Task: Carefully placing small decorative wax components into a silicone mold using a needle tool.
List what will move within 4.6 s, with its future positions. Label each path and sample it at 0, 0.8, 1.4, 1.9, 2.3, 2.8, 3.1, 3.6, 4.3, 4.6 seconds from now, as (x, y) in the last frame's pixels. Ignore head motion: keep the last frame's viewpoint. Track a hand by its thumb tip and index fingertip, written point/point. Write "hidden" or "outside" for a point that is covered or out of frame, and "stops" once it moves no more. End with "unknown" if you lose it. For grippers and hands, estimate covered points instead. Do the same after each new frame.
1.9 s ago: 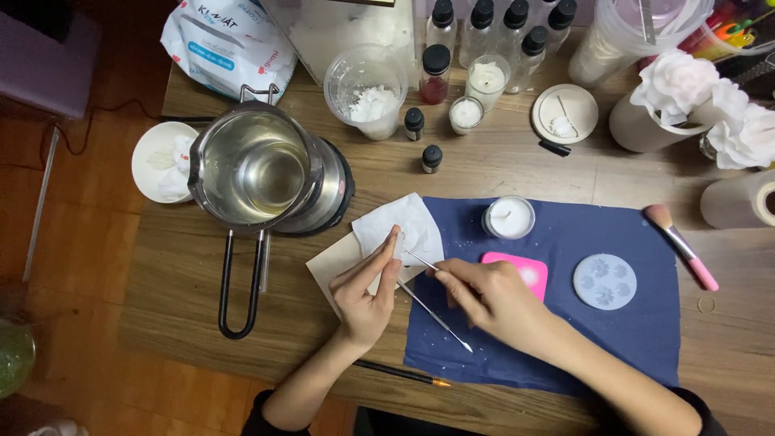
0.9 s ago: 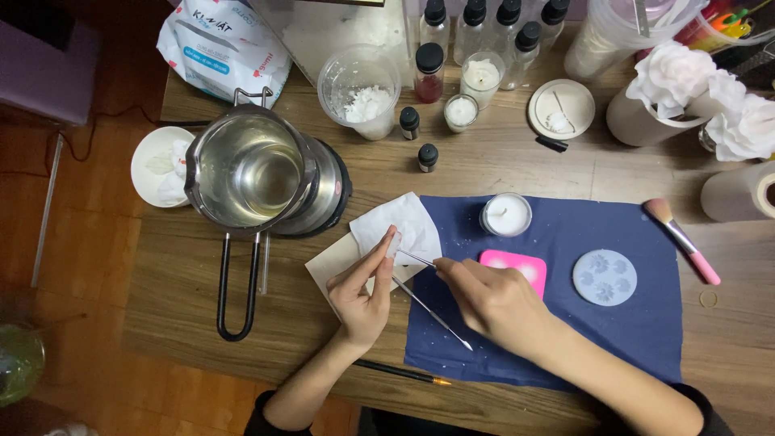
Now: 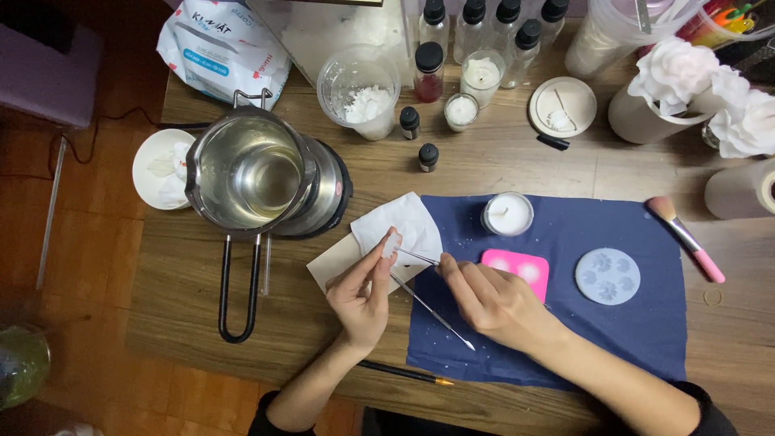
right hand: (462, 279)/(448, 264) (439, 278)/(436, 258) (461, 274)/(444, 265) (452, 267)/(441, 264) (456, 279)/(440, 258) (450, 275)/(442, 272) (448, 276)/(443, 264) (463, 268)/(447, 259) (451, 271)/(441, 265) (472, 272)/(443, 255)

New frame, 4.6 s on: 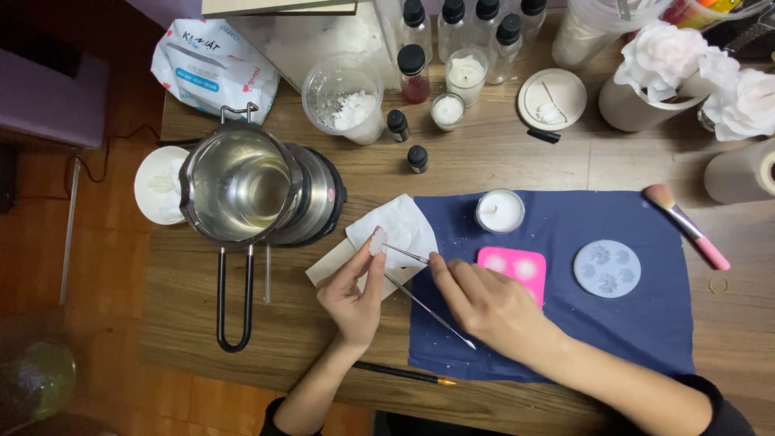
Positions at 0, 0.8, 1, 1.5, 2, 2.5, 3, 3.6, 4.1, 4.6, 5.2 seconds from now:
small white wax flower: (378, 241) (381, 243) (380, 243) (377, 242) (384, 242) (455, 265) (459, 274) (458, 281) (479, 277) (450, 272) (443, 266)
metal needle tool: (420, 258) (418, 268) (419, 268) (421, 263) (421, 267) (492, 278) (498, 285) (499, 292) (524, 286) (495, 282) (481, 274)
left hand: (381, 256)/(371, 240) (382, 255)/(377, 239) (381, 256)/(374, 238) (379, 257)/(370, 240) (384, 255)/(379, 237) (408, 259)/(412, 245) (399, 249)/(401, 252) (397, 246)/(398, 250) (466, 288)/(464, 282) (440, 277)/(461, 249) (440, 278)/(443, 247)
right hand: (465, 271)/(435, 256) (453, 294)/(430, 268) (439, 283)/(426, 274) (456, 276)/(436, 259) (437, 288)/(436, 275) (517, 298)/(506, 283) (520, 301)/(519, 293) (524, 304)/(522, 297) (547, 301)/(554, 295) (524, 287)/(517, 290) (514, 280)/(498, 274)

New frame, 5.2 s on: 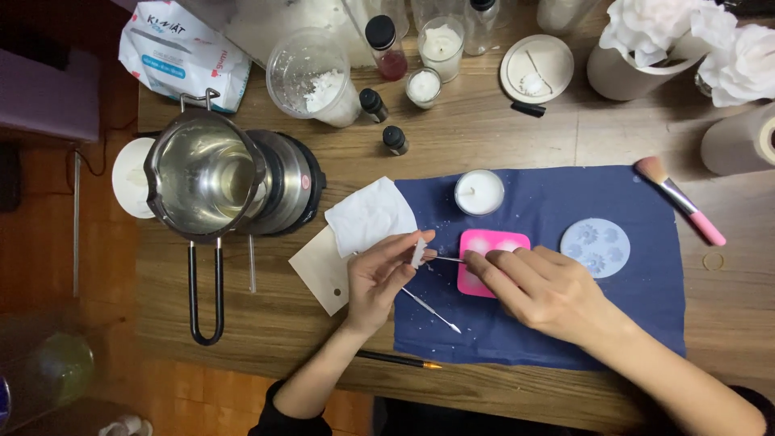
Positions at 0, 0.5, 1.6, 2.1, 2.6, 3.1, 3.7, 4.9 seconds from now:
small white wax flower: (419, 253) (418, 259) (425, 266) (440, 263) (445, 265) (442, 272) stops
metal needle tool: (457, 260) (452, 268) (454, 268) (468, 265) (474, 266) stops
left hand: (417, 265)/(422, 233) (421, 273)/(418, 244) (418, 262)/(420, 263) (419, 261)/(423, 262) (427, 258)/(431, 261) (434, 280)/(434, 264) (458, 300)/(431, 236) (447, 283)/(440, 258)
right hand: (489, 266)/(476, 259) (482, 274)/(466, 268) (472, 265)/(464, 266) (490, 262)/(493, 271) (501, 265)/(492, 263) (494, 268)/(496, 270) (487, 264)/(497, 276) (534, 279)/(496, 269)

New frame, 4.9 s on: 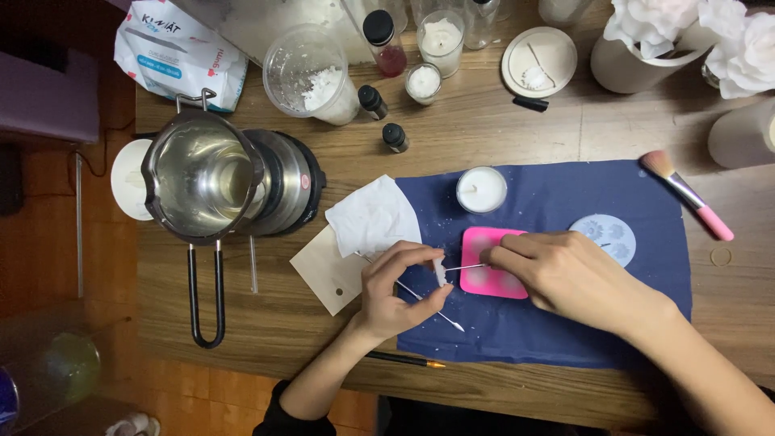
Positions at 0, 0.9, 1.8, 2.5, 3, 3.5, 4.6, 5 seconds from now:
small white wax flower: (440, 270) (432, 263) (429, 254) (430, 257) (431, 254) (431, 258) (433, 265) (434, 269)
metal needle tool: (476, 266) (478, 258) (476, 267) (473, 259) (474, 264) (483, 249) (490, 273) (487, 273)
left hand: (450, 281)/(442, 256) (444, 277)/(437, 244) (435, 255)/(428, 240) (438, 262)/(432, 239) (442, 257)/(429, 239) (444, 259)/(430, 243) (438, 280)/(436, 248) (442, 285)/(437, 249)
right hand: (538, 276)/(499, 267) (496, 248)/(511, 265) (495, 264)/(503, 266) (492, 254)/(507, 269) (496, 261)/(505, 266) (507, 247)/(508, 251) (507, 269)/(532, 280) (520, 263)/(504, 269)

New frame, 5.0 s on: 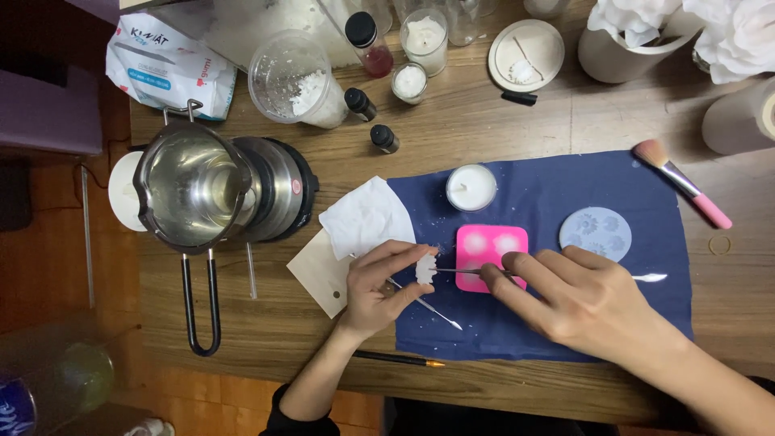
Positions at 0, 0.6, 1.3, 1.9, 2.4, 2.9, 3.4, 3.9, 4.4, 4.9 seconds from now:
small white wax flower: (425, 269) (431, 275) (428, 274) (436, 276) (438, 280) (430, 276) (438, 281) (425, 272) (430, 270) (420, 261)
left hand: (434, 284)/(427, 248) (438, 285)/(432, 253) (437, 288)/(429, 258) (445, 286)/(437, 256) (447, 287)/(441, 260) (442, 284)/(428, 261) (446, 289)/(442, 260) (436, 278)/(429, 251) (442, 279)/(429, 255) (435, 267)/(421, 242)
right hand: (509, 259)/(493, 267) (506, 272)/(495, 275) (499, 258)/(496, 265) (485, 258)/(498, 273) (484, 269)/(495, 277) (490, 271)/(504, 267) (481, 268)/(497, 275) (481, 267)/(495, 272) (484, 274)/(499, 267) (502, 265)/(511, 267)

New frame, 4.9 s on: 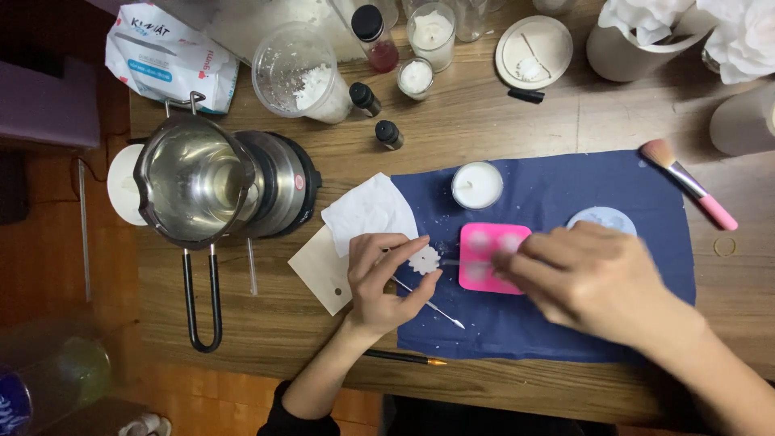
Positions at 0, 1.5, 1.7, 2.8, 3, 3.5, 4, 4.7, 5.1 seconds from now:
small white wax flower: (424, 259) (434, 269) (436, 271) (453, 277) (454, 281) (457, 286) (450, 281) (442, 278) (412, 257)
metal needle tool: (482, 264) (479, 267) (480, 265) (477, 290) (476, 289) (474, 286) (470, 296) (465, 303) (466, 308)
left hand: (438, 265)/(425, 240) (443, 276)/(439, 252) (442, 282)/(442, 257) (450, 289)/(439, 256) (455, 290)/(440, 262) (462, 295)/(443, 267) (451, 289)/(436, 261) (452, 291)/(434, 256) (420, 267)/(403, 249)
right hand: (507, 263)/(516, 266) (498, 260)/(507, 261) (500, 256)/(509, 259) (474, 288)/(479, 271) (471, 288)/(479, 276) (471, 280)/(478, 276) (470, 290)/(475, 286) (473, 301)/(466, 276) (459, 298)/(472, 294)

